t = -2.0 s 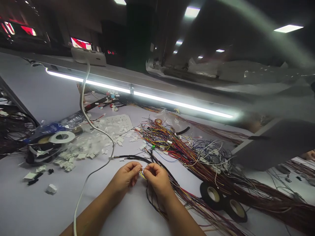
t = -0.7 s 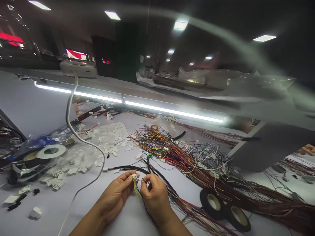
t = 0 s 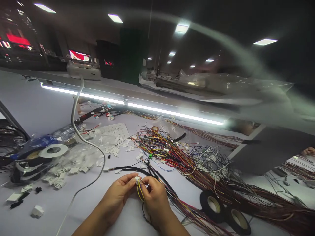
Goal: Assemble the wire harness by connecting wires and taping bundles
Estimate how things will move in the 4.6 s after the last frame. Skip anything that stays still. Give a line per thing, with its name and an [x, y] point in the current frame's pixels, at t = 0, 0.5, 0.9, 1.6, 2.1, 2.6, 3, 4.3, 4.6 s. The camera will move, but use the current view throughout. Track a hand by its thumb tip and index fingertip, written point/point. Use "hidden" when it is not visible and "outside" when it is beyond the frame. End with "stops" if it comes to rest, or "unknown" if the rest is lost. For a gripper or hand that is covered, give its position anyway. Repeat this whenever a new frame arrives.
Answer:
multicolored wire harness with white connectors: [172, 197] [173, 196] [172, 195] [172, 196] [173, 197] [173, 196] [172, 197] outside outside
right hand: [143, 184]/[140, 187] [142, 184]/[140, 187] [143, 182]/[138, 176] [144, 186]/[142, 191] [143, 186]/[141, 190] [140, 185]/[138, 189] [141, 184]/[139, 189] outside [223, 230]/[210, 208]

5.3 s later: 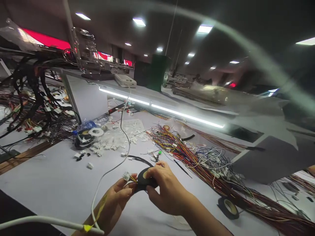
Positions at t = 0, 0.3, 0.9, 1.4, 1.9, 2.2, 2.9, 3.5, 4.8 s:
multicolored wire harness with white connectors: [160, 187] [159, 187] [172, 192] [179, 197] [178, 196] [184, 203] [185, 199] [193, 206] [199, 209]
large black tape roll: [147, 178] [146, 177] [138, 201] [134, 190] [133, 203] [135, 192] [147, 203] [147, 192] [165, 189]
left hand: [132, 189]/[136, 178] [136, 187]/[136, 177] [135, 176]/[134, 176] [137, 174]/[139, 171] [136, 170]/[139, 168] [138, 176]/[141, 176] [139, 164]/[142, 165] [153, 179]/[156, 177] [154, 182]/[157, 184]
right hand: [153, 189]/[148, 183] [150, 185]/[145, 182] [143, 199]/[131, 184] [149, 188]/[148, 167] [143, 194]/[137, 188] [156, 185]/[159, 166] [151, 196]/[145, 190] [163, 195]/[163, 175] [171, 189]/[168, 177]

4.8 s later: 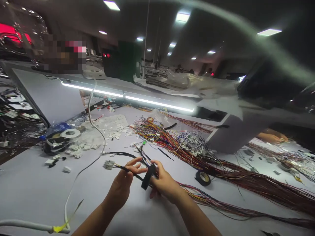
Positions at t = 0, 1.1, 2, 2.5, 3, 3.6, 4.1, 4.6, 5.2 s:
multicolored wire harness with white connectors: [175, 185] [139, 182] [147, 182] [149, 187] [151, 187] [158, 189] [156, 182] [156, 182] [159, 178]
large black tape roll: [149, 176] [137, 201] [140, 194] [140, 179] [148, 180] [153, 181] [142, 193] [145, 191] [155, 198]
left hand: [132, 171]/[136, 172] [126, 169]/[131, 165] [137, 176]/[138, 168] [131, 178]/[141, 185] [149, 185]/[147, 182] [146, 176]/[151, 177] [147, 170]/[148, 172] [151, 180]/[155, 179] [151, 177]/[153, 175]
right hand: [152, 175]/[150, 165] [142, 183]/[143, 190] [149, 189]/[147, 189] [148, 190]/[145, 191] [151, 192]/[150, 193] [151, 187]/[152, 170] [155, 188]/[153, 169] [152, 172]/[150, 166] [159, 177]/[157, 164]

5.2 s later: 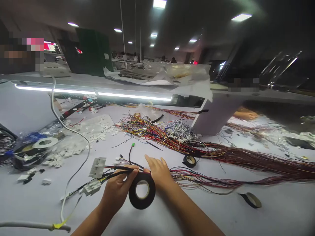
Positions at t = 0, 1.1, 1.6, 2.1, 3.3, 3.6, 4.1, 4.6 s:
multicolored wire harness with white connectors: [145, 171] [152, 173] [143, 178] [148, 183] [159, 172] [152, 174] [161, 177] [157, 174]
large black tape roll: [142, 190] [142, 185] [142, 189] hidden [155, 189] [156, 186] [153, 165] [144, 189]
left hand: [135, 172]/[137, 169] [147, 161]/[149, 162] [142, 162]/[145, 163] [157, 187]/[159, 187] [157, 160]/[157, 163] [148, 158]/[150, 163] [157, 181]/[158, 181] [152, 166]/[150, 172]
right hand: [146, 170]/[144, 158] [150, 176]/[151, 161] [144, 184]/[141, 177] unknown

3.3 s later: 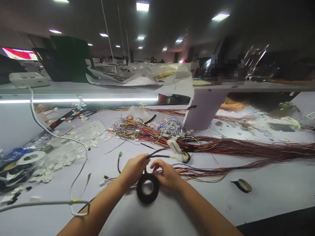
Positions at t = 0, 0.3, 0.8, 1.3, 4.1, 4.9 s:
multicolored wire harness with white connectors: [153, 172] [147, 174] [155, 176] [152, 174] [177, 190] [178, 204]
large black tape roll: [148, 188] [149, 186] [145, 165] [138, 191] [199, 197] [199, 197]
left hand: [149, 160]/[150, 163] [141, 159]/[144, 163] [150, 181]/[152, 181] [147, 167]/[145, 172] [157, 209]/[156, 193] [184, 175]/[179, 184]

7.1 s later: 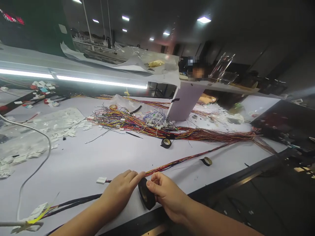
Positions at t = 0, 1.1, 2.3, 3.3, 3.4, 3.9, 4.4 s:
multicolored wire harness with white connectors: [147, 174] [148, 175] [151, 180] [140, 181] [140, 182] [134, 182] [139, 176]
large black tape roll: [147, 193] [142, 178] [142, 173] [138, 201] [138, 204] [137, 201] [139, 198]
left hand: [132, 184]/[145, 176] [140, 181]/[141, 180] [139, 188]/[138, 189] [126, 205]/[140, 180] [125, 204]/[141, 181] [132, 178]/[136, 182] [130, 188]/[138, 177]
right hand: [147, 181]/[152, 183] [154, 168]/[153, 167] [150, 175]/[144, 172] [140, 188]/[139, 186] [139, 188]/[140, 188] [138, 181]/[140, 184] [136, 178]/[148, 179]

